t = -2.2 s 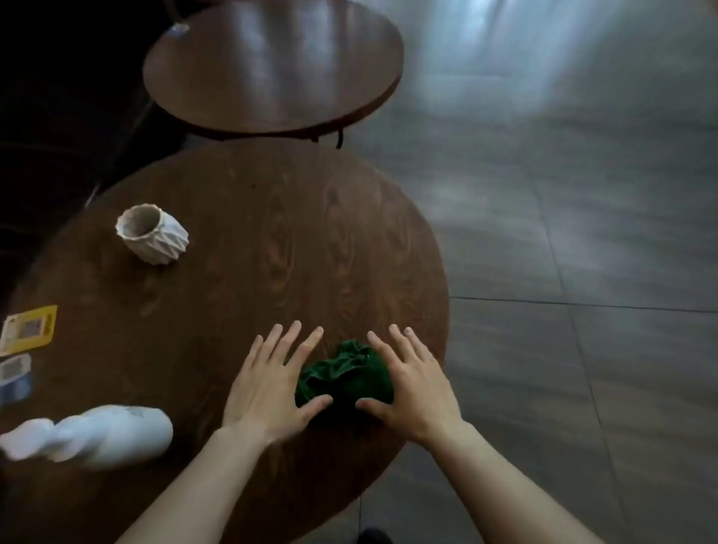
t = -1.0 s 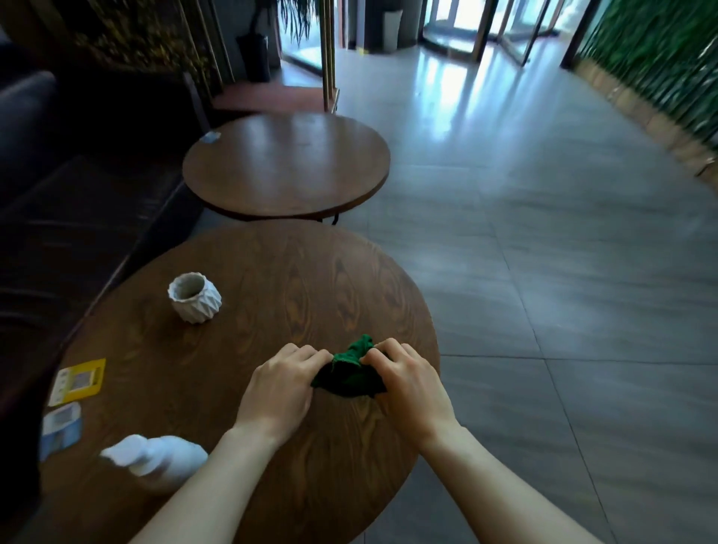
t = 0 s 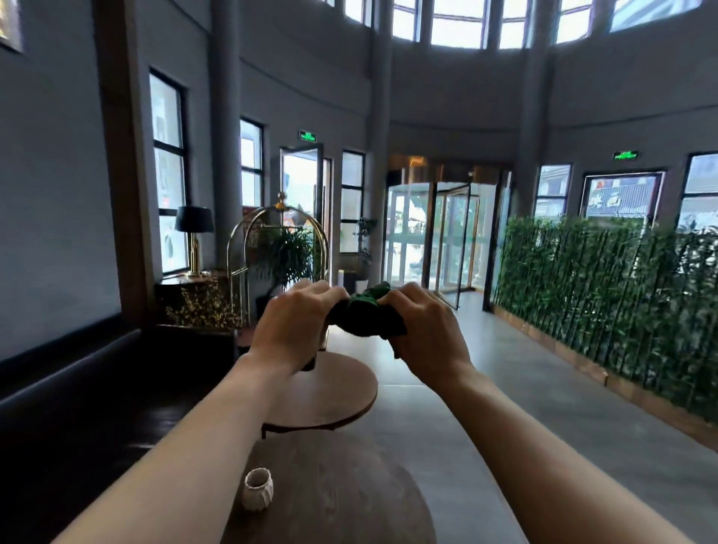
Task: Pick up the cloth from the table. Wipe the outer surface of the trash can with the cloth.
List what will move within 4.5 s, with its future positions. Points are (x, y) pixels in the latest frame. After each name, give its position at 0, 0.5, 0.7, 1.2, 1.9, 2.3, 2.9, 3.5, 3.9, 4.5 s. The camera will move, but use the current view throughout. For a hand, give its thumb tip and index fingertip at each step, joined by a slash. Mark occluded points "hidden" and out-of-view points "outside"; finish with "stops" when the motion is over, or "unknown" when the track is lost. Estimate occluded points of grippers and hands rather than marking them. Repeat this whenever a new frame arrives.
green cloth: (363, 314) (462, 357) (506, 421) (457, 476) (338, 475) outside outside outside outside outside
left hand: (326, 309)/(348, 295) (396, 346)/(427, 323) (428, 408)/(460, 380) (379, 459)/(415, 428) (283, 469)/(311, 439) outside/(345, 537) outside outside outside outside
right hand: (390, 328)/(384, 303) (484, 363)/(479, 331) (530, 428)/(515, 387) (490, 482)/(476, 433) (376, 480)/(367, 445) outside/(395, 538) outside outside outside outside

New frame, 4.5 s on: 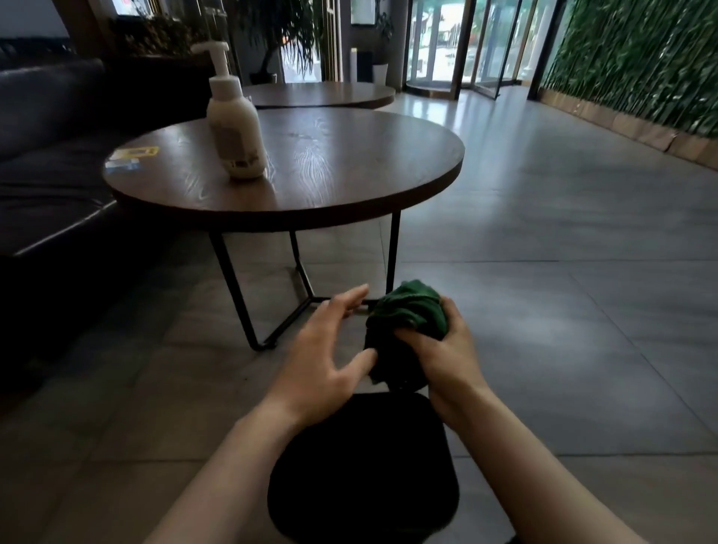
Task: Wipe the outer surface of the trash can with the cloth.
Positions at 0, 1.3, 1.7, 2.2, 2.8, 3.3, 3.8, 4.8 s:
green cloth: (404, 331) (373, 437) (352, 473) (362, 432) (373, 486) (376, 464) (385, 454) (368, 467)
black trash can: (362, 469) (329, 454) (331, 452) (328, 454) (335, 457) (338, 461) stops
left hand: (379, 356)/(374, 290) (318, 449)/(325, 369) (310, 443)/(329, 367) (304, 434)/(330, 367) (312, 437)/(339, 372) (308, 440)/(341, 377) stops
right hand: (391, 329)/(410, 298) (374, 458)/(368, 412) (329, 515)/(311, 486) (336, 456)/(320, 427) (340, 520)/(318, 502) (339, 497)/(323, 479) (351, 486)/(335, 470) (335, 498)/(318, 481)

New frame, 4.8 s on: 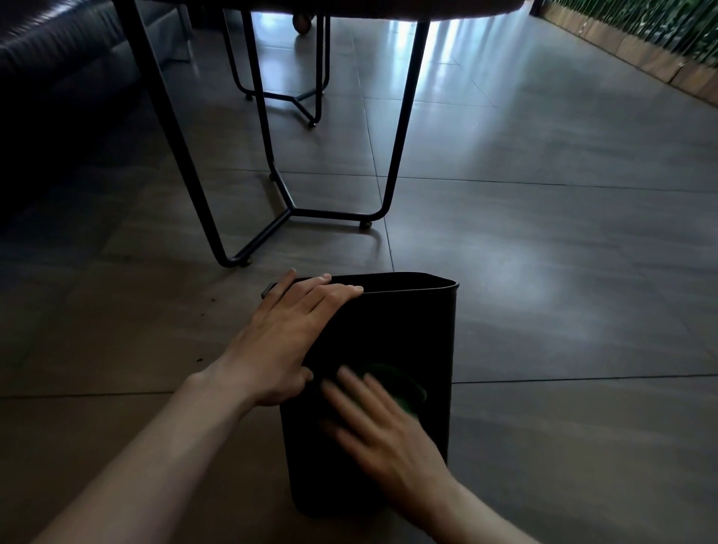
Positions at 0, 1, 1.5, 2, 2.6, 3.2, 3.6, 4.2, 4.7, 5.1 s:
green cloth: (387, 398) (412, 386) (499, 358) (474, 338) (429, 344) (424, 317) (371, 423) (383, 427) (393, 428) (409, 286)
black trash can: (366, 390) (368, 390) (360, 399) (335, 411) (361, 415) (359, 407) (370, 404) (373, 399) (373, 398) (372, 393)
left hand: (306, 367)/(360, 284) (311, 371)/(361, 283) (301, 363)/(345, 288) (271, 354)/(298, 300) (261, 309)/(298, 252) (337, 341)/(346, 266) (343, 333)/(361, 267) (343, 331)/(358, 263) (343, 333)/(360, 266) (341, 334)/(362, 268)
right hand: (344, 436)/(320, 417) (378, 421)/(357, 399) (484, 333)/(496, 306) (466, 351)/(427, 313) (421, 342)/(387, 330) (407, 317)/(411, 284) (343, 449)/(319, 435) (374, 466)/(354, 421) (370, 467)/(347, 458) (392, 328)/(400, 273)

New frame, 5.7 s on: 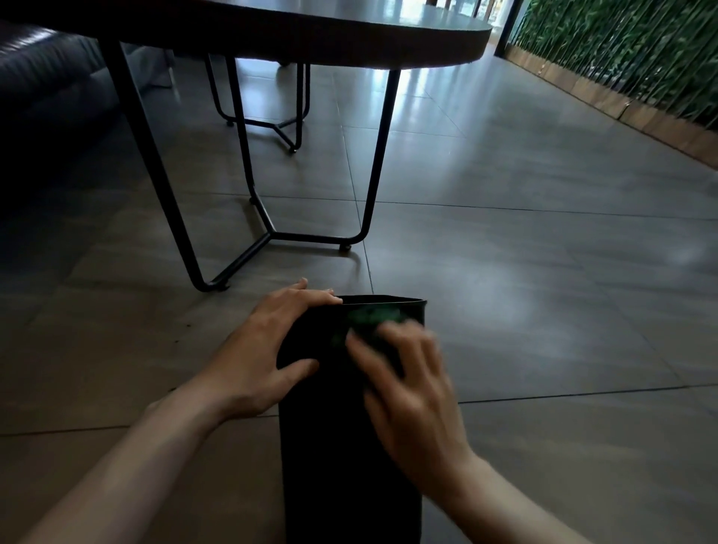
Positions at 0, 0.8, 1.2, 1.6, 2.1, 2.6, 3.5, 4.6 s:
green cloth: (376, 334) (360, 410) (366, 321) (388, 350) (427, 357) (430, 415) (388, 458) (390, 334)
right hand: (371, 368)/(359, 334) (358, 445)/(366, 404) (361, 361)/(356, 311) (397, 373)/(377, 346) (417, 367)/(429, 335) (424, 408)/(437, 389) (355, 502)/(323, 487) (383, 375)/(363, 348)

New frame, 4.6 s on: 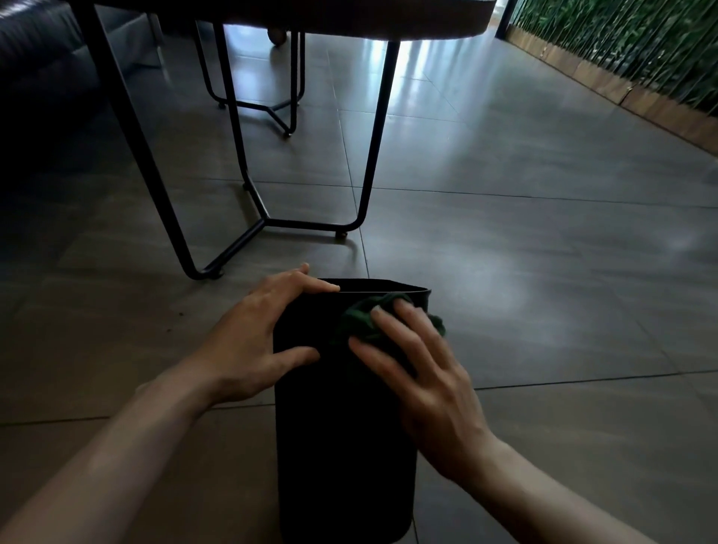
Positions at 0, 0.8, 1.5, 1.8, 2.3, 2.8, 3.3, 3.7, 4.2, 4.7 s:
green cloth: (387, 323) (464, 337) (359, 332) (315, 322) (313, 345) (361, 281) (326, 366) (334, 475) (342, 458) (343, 383)
black trash can: (347, 409) (310, 413) (311, 408) (298, 402) (298, 394) (297, 395) (300, 389) stops
left hand: (316, 353)/(335, 287) (266, 360)/(287, 302) (303, 362)/(315, 292) (271, 345)/(285, 291) (266, 339)/(278, 288) (265, 340)/(278, 289) (266, 336)/(279, 288) (270, 338)/(285, 288) stops
right hand: (379, 365)/(359, 338) (434, 342)/(417, 289) (321, 335)/(328, 319) (305, 319)/(287, 286) (294, 401)/(298, 362) (345, 318)/(342, 277) (323, 400)/(295, 377) (350, 511)/(275, 494) (321, 495)/(272, 472) (303, 413)/(277, 389)

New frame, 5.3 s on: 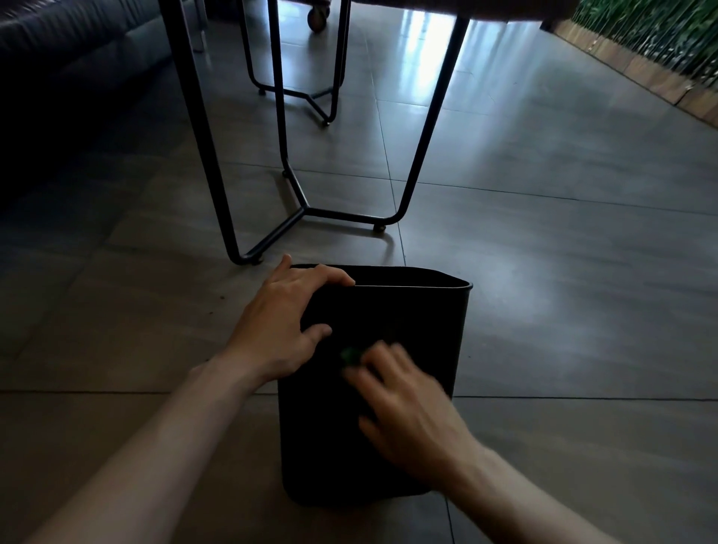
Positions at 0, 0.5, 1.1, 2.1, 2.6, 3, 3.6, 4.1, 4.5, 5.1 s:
green cloth: (376, 372) (377, 359) (400, 445) (410, 333) (438, 318) (424, 480) (503, 389) (447, 363) (358, 302) (317, 331)
black trash can: (368, 384) (367, 381) (368, 384) (369, 387) (374, 390) (373, 388) (343, 411) (329, 415) (306, 407) (295, 405)
left hand: (330, 329)/(353, 281) (329, 326)/(352, 278) (330, 328)/(353, 280) (327, 330)/(352, 286) (331, 335)/(357, 289) (331, 332)/(352, 286) (267, 344)/(279, 314) (319, 327)/(353, 270) (293, 313)/(309, 257) (279, 310)/(289, 253)
right hand: (362, 415)/(347, 372) (361, 390)/(354, 365) (343, 481)/(324, 453) (405, 359)/(399, 328) (435, 347)/(432, 313) (429, 523)/(420, 493) (461, 354)/(443, 330) (370, 286)/(384, 285) (329, 304)/(368, 277) (320, 372)/(294, 344)

